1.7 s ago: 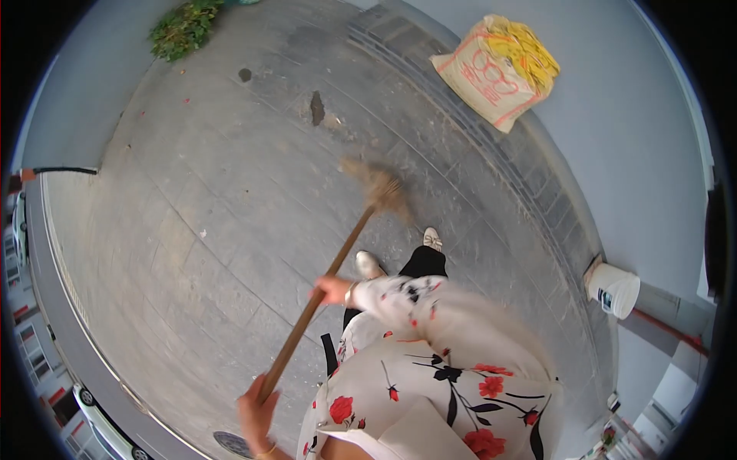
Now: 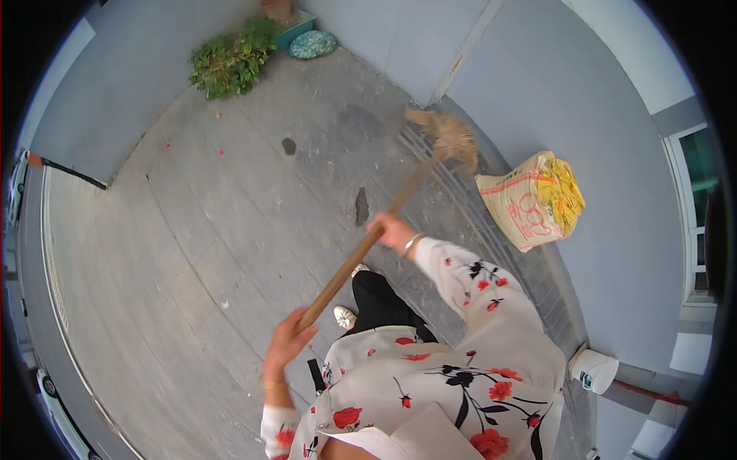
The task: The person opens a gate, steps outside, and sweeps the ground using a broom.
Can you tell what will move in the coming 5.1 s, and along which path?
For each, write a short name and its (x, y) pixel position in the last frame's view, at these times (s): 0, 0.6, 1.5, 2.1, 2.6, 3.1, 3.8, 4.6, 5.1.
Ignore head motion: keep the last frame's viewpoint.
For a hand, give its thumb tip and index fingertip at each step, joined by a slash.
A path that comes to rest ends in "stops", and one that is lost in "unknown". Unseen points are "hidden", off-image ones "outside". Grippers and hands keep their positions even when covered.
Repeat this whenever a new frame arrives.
straw broom with wooden handle: (402, 199) (377, 126) (328, 120) (188, 281) (173, 158) (173, 137) (124, 224) (116, 173) (138, 200)
left hand: (317, 329)/(309, 310) (268, 198)/(265, 183) (281, 180)/(276, 173) (174, 397)/(167, 391) (157, 245)/(153, 243) (151, 191)/(149, 194) (102, 290)/(100, 294) (113, 199)/(111, 202) (123, 187)/(122, 197)
right hand: (379, 216)/(377, 217) (350, 155)/(345, 160) (316, 146)/(316, 161) (202, 333)/(205, 336) (182, 187)/(183, 191) (181, 166)/(184, 172) (136, 270)/(139, 275) (125, 187)/(128, 190) (149, 218)/(152, 220)

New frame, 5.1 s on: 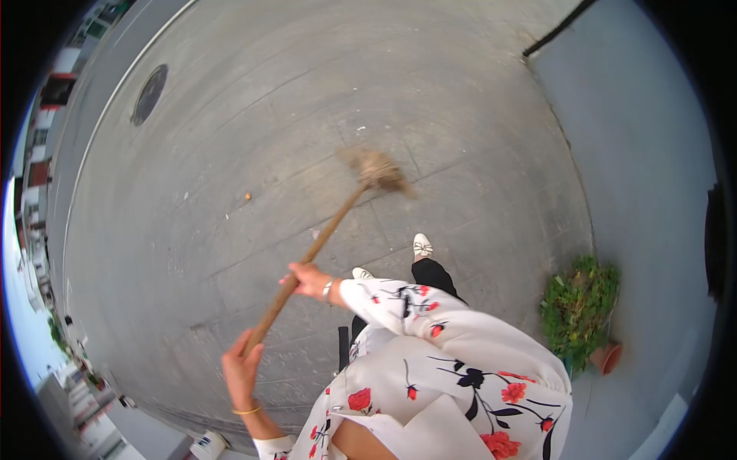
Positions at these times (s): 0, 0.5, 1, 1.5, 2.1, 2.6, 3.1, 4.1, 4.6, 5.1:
straw broom with wooden handle: (333, 225) (191, 280) (129, 311) (86, 175) (146, 44) (56, 119) outside (83, 66) (97, 61) (70, 113)
left hand: (261, 349)/(250, 333) (151, 411)/(138, 389) (103, 420)/(94, 406) (59, 335)/(57, 317) (56, 139)/(62, 129) unknown
right hand: (290, 264)/(289, 267) (205, 293)/(209, 298) (172, 311)/(176, 311) (131, 190)/(131, 198) (177, 76)/(181, 86) (63, 162)/(66, 166) outside (88, 94)/(87, 99) (100, 82)/(102, 85) (74, 133)/(74, 132)

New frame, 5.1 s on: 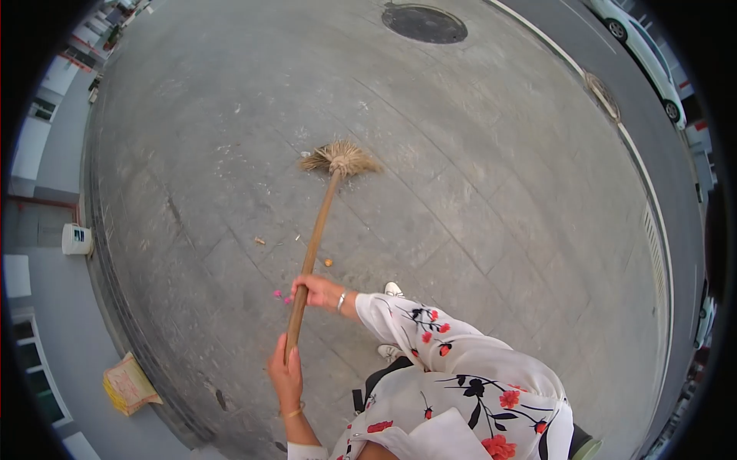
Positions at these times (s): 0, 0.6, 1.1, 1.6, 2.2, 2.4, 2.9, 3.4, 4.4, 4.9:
straw broom with wooden handle: (319, 227) (330, 346) (334, 434) (268, 270) (247, 344) (252, 342) (186, 293) (182, 244) (186, 163) (245, 249)
left hand: (293, 350)/(284, 338) outside outside (297, 374)/(286, 365) outside outside/(267, 453) (203, 398)/(195, 388) unknown
right hand: (293, 280)/(294, 283) (331, 380)/(331, 382) (352, 454)/(349, 452) (284, 282)/(286, 282) (266, 394)/(269, 397) (281, 379)/(281, 379) (210, 299)/(213, 302) unknown

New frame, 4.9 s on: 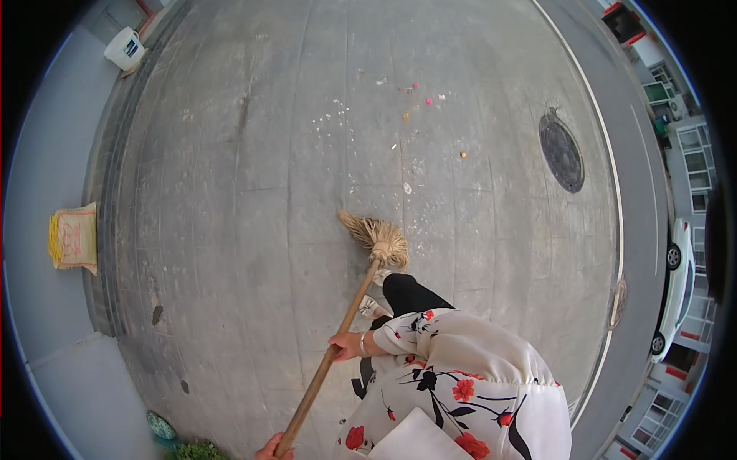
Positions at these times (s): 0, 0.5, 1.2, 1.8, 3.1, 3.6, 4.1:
straw broom with wooden handle: (351, 310) (430, 178) (499, 139) (535, 150) (467, 84) (448, 100) (468, 59)
left hand: (292, 448)/(284, 434) (436, 276)/(424, 264) (480, 188)/(467, 173) (510, 123)/(511, 118) (436, 63)/(439, 59) (485, 110)/(481, 107) (472, 90)/(468, 90)
right hand: (330, 344)/(332, 343) (412, 205)/(412, 205) (466, 155)/(467, 156) (507, 151)/(503, 152) (420, 84)/(418, 84) (407, 145)/(407, 140) (454, 73)/(453, 74)

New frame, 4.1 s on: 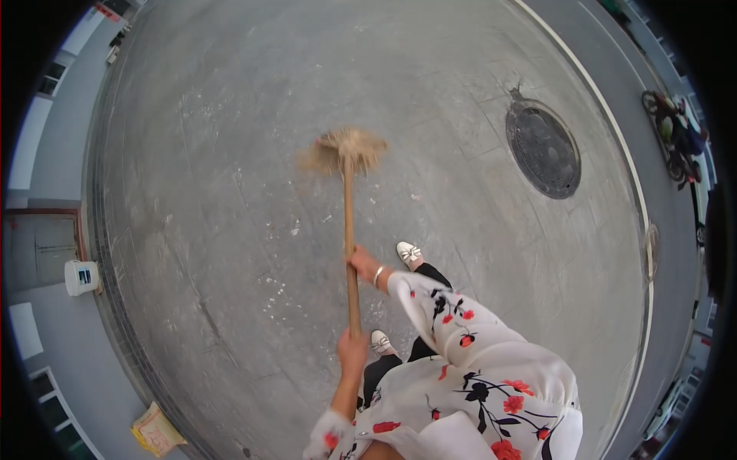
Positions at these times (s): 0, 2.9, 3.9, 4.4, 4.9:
straw broom with wooden handle: (349, 219) (244, 183) (208, 175) (242, 219) (265, 73)
left hand: (366, 336)/(360, 336) (251, 287)/(249, 288) (187, 269)/(186, 269) (206, 336)/(205, 335) (257, 136)/(255, 143)
right hand: (343, 258)/(344, 248) (258, 203)/(260, 206) (231, 204)/(231, 204) (222, 291)/(216, 290) (282, 110)/(280, 116)

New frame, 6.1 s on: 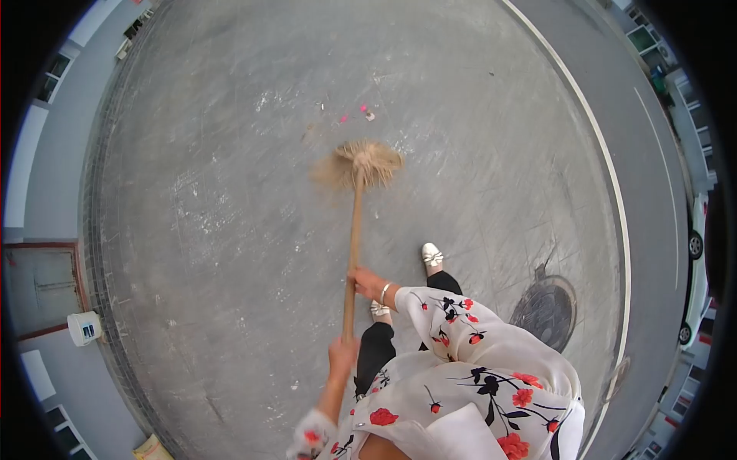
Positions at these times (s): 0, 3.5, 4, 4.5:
straw broom with wooden handle: (356, 230) (213, 87) (138, 165) (177, 93)
left hand: (358, 338)/(356, 343) (180, 133)/(179, 137) (79, 200)/(82, 205) (143, 117)/(143, 120)
right hand: (347, 276)/(346, 274) (232, 108)/(232, 109) (141, 195)/(143, 198) (190, 105)/(191, 107)

